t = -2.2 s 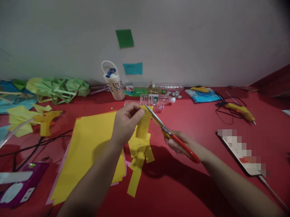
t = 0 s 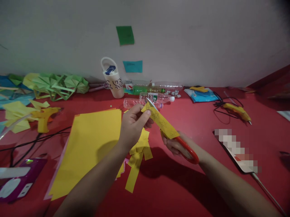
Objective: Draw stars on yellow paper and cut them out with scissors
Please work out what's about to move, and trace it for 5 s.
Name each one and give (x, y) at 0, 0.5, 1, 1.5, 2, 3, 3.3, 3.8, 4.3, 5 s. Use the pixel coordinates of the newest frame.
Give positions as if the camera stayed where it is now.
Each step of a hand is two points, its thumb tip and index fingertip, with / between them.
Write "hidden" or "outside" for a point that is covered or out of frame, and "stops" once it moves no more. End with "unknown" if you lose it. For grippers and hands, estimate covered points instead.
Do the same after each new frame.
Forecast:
red-handled scissors: (175, 138) (175, 136) (170, 130) (169, 132) (169, 133) (169, 134) (168, 135) (168, 135) (168, 135) (171, 134)
yellow paper strip with drawn stars: (162, 122) (159, 122) (140, 113) (139, 107) (140, 110) (138, 115) (137, 115) (136, 116) (137, 117) (138, 119)
left hand: (151, 112)/(150, 118) (150, 112)/(148, 117) (145, 106)/(141, 107) (145, 109)/(144, 112) (144, 112)/(145, 116) (141, 117)/(141, 121) (139, 119)/(140, 124) (139, 120)/(139, 124) (139, 119)/(139, 124) (144, 115)/(144, 123)
right hand: (162, 141)/(168, 144) (163, 140)/(169, 143) (162, 138)/(170, 141) (161, 139)/(169, 143) (162, 140)/(173, 144) (162, 142)/(174, 146) (162, 143)/(174, 147) (161, 142)/(174, 146) (162, 142)/(175, 146) (163, 141)/(173, 145)

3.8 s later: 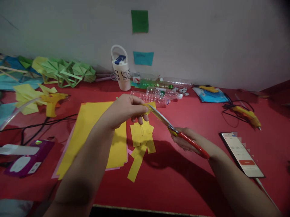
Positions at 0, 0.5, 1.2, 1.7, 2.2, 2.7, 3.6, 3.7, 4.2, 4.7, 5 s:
red-handled scissors: (175, 131) (175, 130) (178, 130) (178, 129) (177, 129) (177, 129) (183, 125) (181, 127) (175, 130) stops
yellow paper strip with drawn stars: (146, 108) (146, 109) (148, 111) (148, 114) (148, 114) (148, 115) (154, 101) (150, 103) (137, 95) (134, 88) (134, 87)
left hand: (148, 112)/(148, 116) (147, 112)/(148, 116) (154, 107)/(153, 115) (159, 104)/(157, 113) (159, 104)/(158, 113) (159, 104)/(159, 112) (181, 113)/(167, 124) (174, 104)/(164, 120) (156, 96)/(153, 110) (155, 96)/(156, 105) (155, 97)/(156, 105)
right hand: (168, 137)/(180, 143) (169, 137)/(182, 143) (170, 136)/(179, 141) (174, 137)/(176, 142) (169, 134)/(176, 142) (169, 134)/(176, 141) (175, 130)/(177, 139) (173, 132)/(175, 139) (166, 135)/(172, 141) (170, 137)/(172, 142) (170, 136)/(173, 141)

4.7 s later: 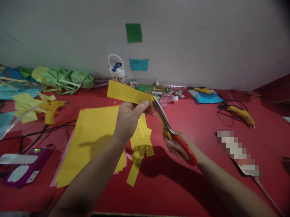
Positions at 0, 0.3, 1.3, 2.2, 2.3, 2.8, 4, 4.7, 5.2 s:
yellow paper strip with drawn stars: (130, 94) (130, 93) (131, 90) (139, 82) (139, 82) (139, 82) (133, 87) (132, 105) (132, 105)
left hand: (149, 101)/(151, 109) (149, 102)/(150, 109) (150, 103)/(150, 109) (145, 105)/(147, 105) (146, 104)/(146, 105) (146, 104)/(146, 106) (144, 105)/(145, 111) (149, 106)/(150, 118) (149, 106)/(148, 117)

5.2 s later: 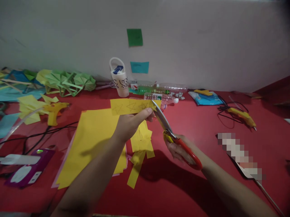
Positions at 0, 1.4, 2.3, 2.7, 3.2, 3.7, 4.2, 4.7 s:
red-handled scissors: (173, 136) (172, 136) (172, 137) (184, 120) (178, 107) (192, 106) (166, 133) (167, 132)
yellow paper strip with drawn stars: (133, 107) (142, 86) (134, 93) (143, 99) (163, 107) (176, 102) (145, 81) (155, 85)
left hand: (150, 108)/(149, 119) (147, 106)/(149, 108) (149, 110)/(148, 118) (152, 114)/(149, 123) (161, 126)/(159, 131) (163, 116)/(160, 121) (136, 96)/(136, 101) (142, 100)/(141, 104)
right hand: (166, 143)/(172, 148) (166, 143)/(173, 148) (164, 142)/(172, 147) (173, 125)/(172, 131) (161, 120)/(169, 123) (170, 113)/(175, 126) (163, 145)/(166, 147) (160, 140)/(165, 145)

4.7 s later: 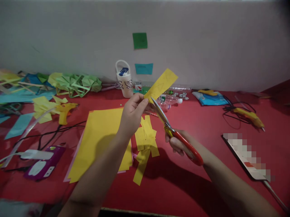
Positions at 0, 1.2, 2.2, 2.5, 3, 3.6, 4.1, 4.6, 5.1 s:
yellow paper strip with drawn stars: (161, 85) (166, 88) (167, 88) (168, 90) (164, 94) (165, 95) (162, 91) (155, 81) (154, 81)
left hand: (148, 99)/(147, 103) (155, 106)/(152, 111) (153, 107)/(151, 111) (152, 109)/(150, 111) (151, 110)/(148, 113) (149, 111)/(147, 114) (149, 110)/(147, 114) (153, 106)/(149, 117) (154, 106)/(148, 118)
right hand: (166, 138)/(170, 143) (169, 136)/(175, 144) (169, 136)/(175, 144) (168, 137)/(176, 144) (168, 138)/(176, 144) (168, 139)/(178, 144) (167, 139)/(177, 143) (169, 138)/(173, 145) (173, 140)/(173, 146)

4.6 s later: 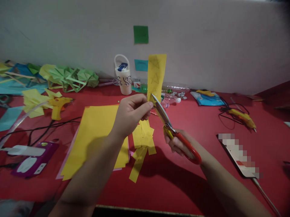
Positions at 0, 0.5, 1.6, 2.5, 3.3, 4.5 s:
yellow paper strip with drawn stars: (156, 77) (155, 76) (154, 77) (172, 108) (168, 112) (165, 112)
left hand: (152, 103)/(148, 114) (153, 103)/(147, 116) (155, 105)/(152, 112) (151, 102)/(148, 105) (149, 103)/(147, 106) (147, 104)/(145, 106)

